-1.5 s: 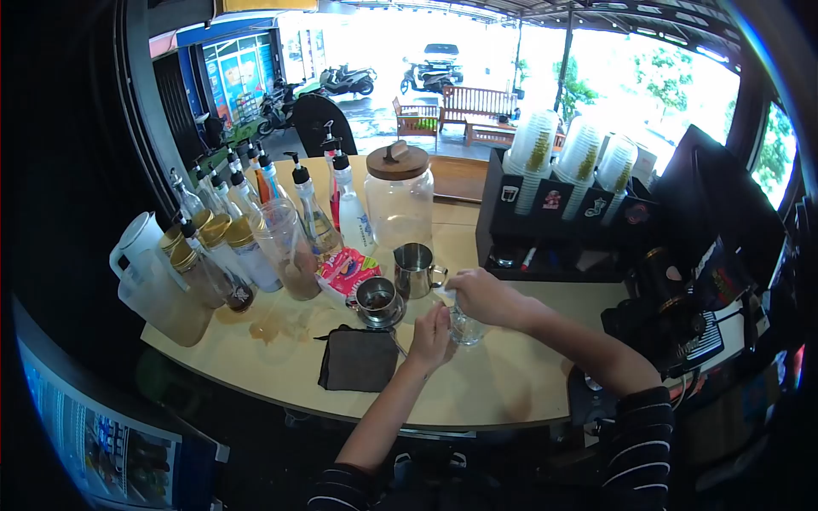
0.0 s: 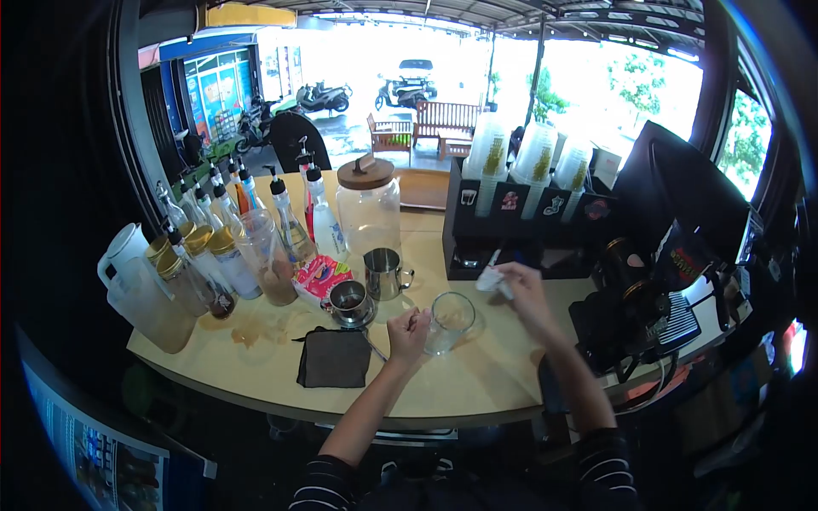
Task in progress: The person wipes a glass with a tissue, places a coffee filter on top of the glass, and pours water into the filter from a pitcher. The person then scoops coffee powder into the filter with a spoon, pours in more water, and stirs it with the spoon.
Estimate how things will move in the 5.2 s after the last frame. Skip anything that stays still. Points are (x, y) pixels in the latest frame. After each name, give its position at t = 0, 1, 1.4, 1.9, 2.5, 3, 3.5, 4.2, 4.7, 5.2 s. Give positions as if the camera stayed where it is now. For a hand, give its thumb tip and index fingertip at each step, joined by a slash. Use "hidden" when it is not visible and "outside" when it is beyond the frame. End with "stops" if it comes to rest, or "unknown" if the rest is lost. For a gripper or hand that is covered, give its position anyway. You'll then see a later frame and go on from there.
clear glass mug: (449, 323) (491, 335) (509, 320) (493, 303) (468, 345) (464, 346) (458, 318) (467, 316) stops
white tissue: (492, 281) (511, 288) (529, 287) (486, 301) (482, 342) (472, 304) (498, 320) (525, 325) (538, 335) (542, 353)
left hand: (426, 310)/(417, 326) (462, 299)/(467, 323) (477, 308)/(485, 330) (468, 304)/(479, 317) (448, 317)/(433, 338) (433, 308)/(435, 328) (422, 297)/(424, 320) (420, 306)/(413, 312) (515, 335)/(513, 329) (529, 352)/(521, 333)
right hand: (497, 276)/(485, 279) (511, 309)/(517, 289) (523, 312)/(531, 289) (483, 327)/(492, 301) (499, 349)/(488, 301) (486, 314)/(483, 292) (507, 330)/(514, 306) (537, 332)/(543, 319) (541, 349)/(549, 335) (542, 361)/(541, 355)

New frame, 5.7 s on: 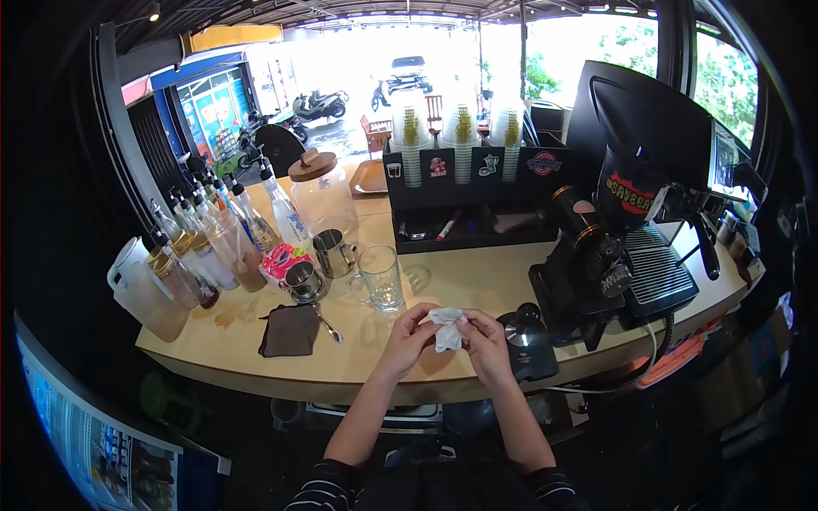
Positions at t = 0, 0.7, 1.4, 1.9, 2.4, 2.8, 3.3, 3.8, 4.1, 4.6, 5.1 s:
clear glass mug: (381, 277) (376, 276) (381, 290) (367, 291) (362, 289) (358, 284) (345, 279) (319, 285) stops
white tissue: (447, 328) (418, 235) (397, 274) (405, 294) (453, 284) (476, 289) (438, 284) (438, 284) (438, 284) (438, 278) (476, 262)
metal drip coffee filter: (304, 281) (304, 281) (304, 281) (304, 281) (304, 281) (304, 281) (304, 281) (302, 280) (309, 280) (300, 275) (306, 256)
left hand: (437, 320)/(442, 310) (354, 280)/(352, 277) (362, 271)/(364, 296) (358, 260)/(363, 285) (337, 272)/(346, 292) (333, 276)/(344, 294) (331, 277)/(340, 288) (301, 284)/(278, 264) (309, 292)/(285, 260) (299, 289)/(279, 255) (302, 270)/(282, 234)
right hand: (459, 322)/(452, 315) (409, 229)/(408, 222) (393, 261)/(374, 253) (404, 283)/(381, 256) (441, 275)/(438, 253) (468, 282)/(467, 270) (360, 313)/(380, 272) (416, 270)/(419, 261) (406, 284)/(417, 269) (408, 289)/(421, 278) (449, 280)/(466, 265)

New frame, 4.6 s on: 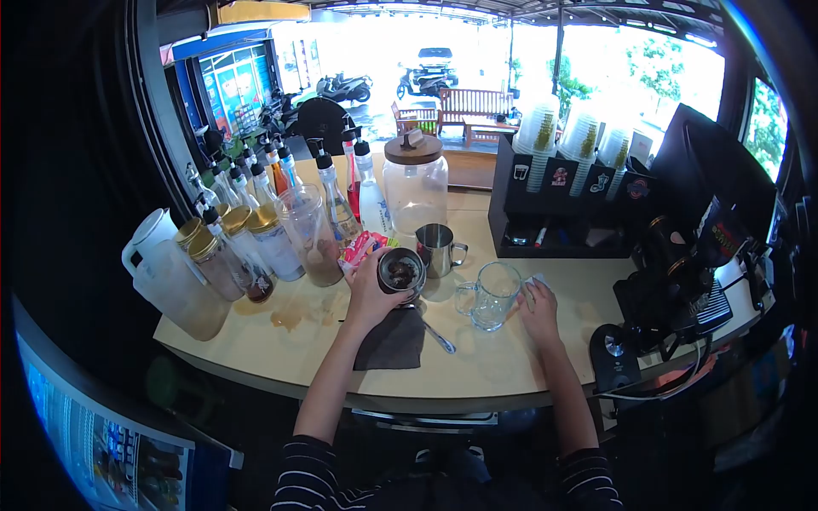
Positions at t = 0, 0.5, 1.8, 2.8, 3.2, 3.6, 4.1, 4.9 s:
white tissue: (532, 285) (572, 272) (583, 271) stops
metal drip coffee filter: (401, 273) (429, 254) (511, 278) stops
small steel pitcher: (435, 249) (435, 249) (435, 249) (435, 249) (442, 240) (507, 245) (568, 249) (574, 238)
left hand: (412, 292)/(389, 250) (440, 274)/(411, 227) (474, 293)/(444, 251) (406, 320)/(384, 299) (402, 318)/(379, 299) (441, 314)/(405, 281) (502, 318)/(462, 273) (519, 309)/(492, 256)
right hand: (517, 297)/(526, 285) (554, 290)/(568, 276) (543, 296)/(551, 280) (483, 267)/(477, 256) (467, 249)/(457, 252) (530, 231)/(538, 241) (591, 230)/(599, 238) (582, 214)/(594, 216)

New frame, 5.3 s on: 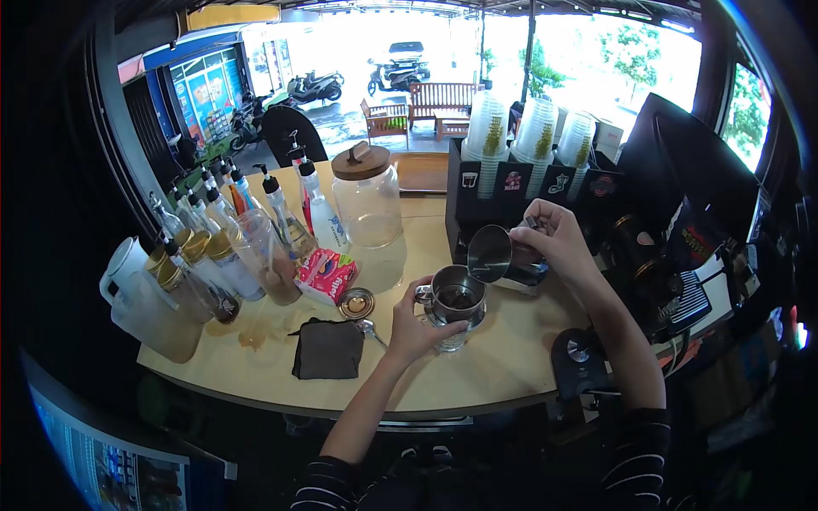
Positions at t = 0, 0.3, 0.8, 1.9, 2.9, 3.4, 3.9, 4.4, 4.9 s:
small steel pitcher: (504, 257) (502, 257) (504, 257) (506, 246) (520, 259) (496, 292) (495, 297) (503, 304) (503, 304)
metal spoon: (372, 333) (372, 333) (372, 333) (372, 333) (372, 333) (396, 353) (400, 346) (452, 317) (493, 273)
left hand: (465, 325)/(436, 280) (466, 325)/(439, 284) (465, 325)/(438, 283) (465, 325)/(438, 283) (421, 303)/(401, 273) (380, 348)/(386, 341) (381, 341)/(384, 336) (426, 318)/(432, 309) (456, 324)/(425, 263)
right hand: (513, 231)/(527, 229) (510, 231)/(525, 230) (508, 230)/(525, 230) (511, 220)/(527, 219) (540, 227)/(551, 236) (518, 276)/(528, 283) (515, 285)/(518, 289) (464, 334)/(454, 291) (512, 269)/(509, 262)

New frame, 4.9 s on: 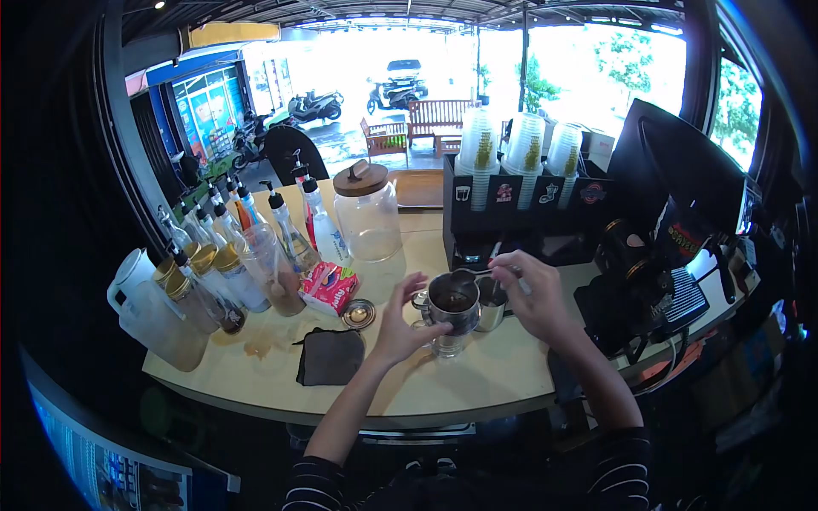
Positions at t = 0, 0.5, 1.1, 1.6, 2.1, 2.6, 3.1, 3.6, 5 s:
metal spoon: (479, 273) (467, 283) (459, 280) (463, 277) (463, 278) (462, 285) (462, 282) (465, 284) (464, 289)
left hand: (451, 327)/(421, 270) (458, 332)/(435, 289) stops
right hand: (498, 271)/(496, 264) (476, 282)/(476, 280) (472, 278)/(473, 277) (469, 285)/(469, 282) (473, 287)/(471, 280) (476, 289)/(473, 285) (472, 289)/(470, 284) stops

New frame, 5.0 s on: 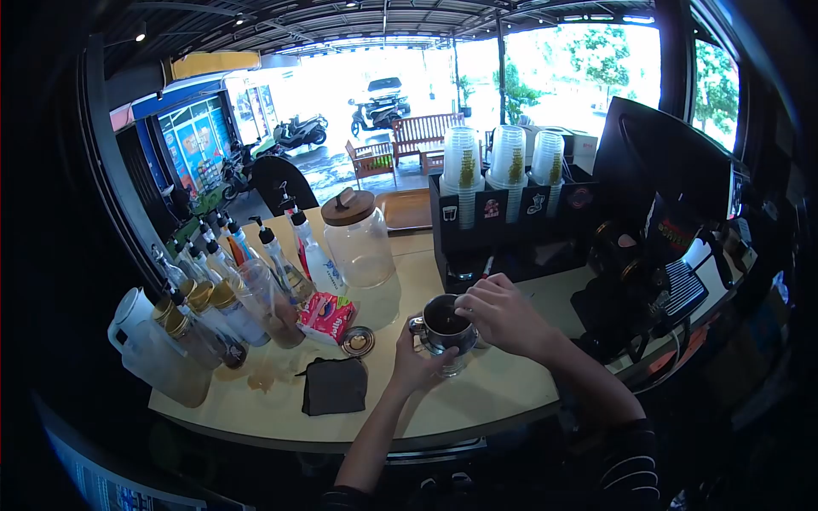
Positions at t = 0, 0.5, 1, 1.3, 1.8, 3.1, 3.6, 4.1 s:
left hand: (458, 352)/(433, 317) (451, 354)/(432, 314) (470, 349)/(418, 322) (474, 341)/(417, 312) (464, 346)/(421, 303) (472, 335)/(433, 300) (465, 334)/(431, 291) (457, 338)/(427, 288)
right hand: (463, 316)/(465, 309) (463, 316)/(463, 309) (466, 311)/(464, 308) (463, 305)/(464, 303) (457, 298)/(460, 296) (455, 320)/(457, 312) (462, 319)/(463, 310) (471, 307)/(467, 301)

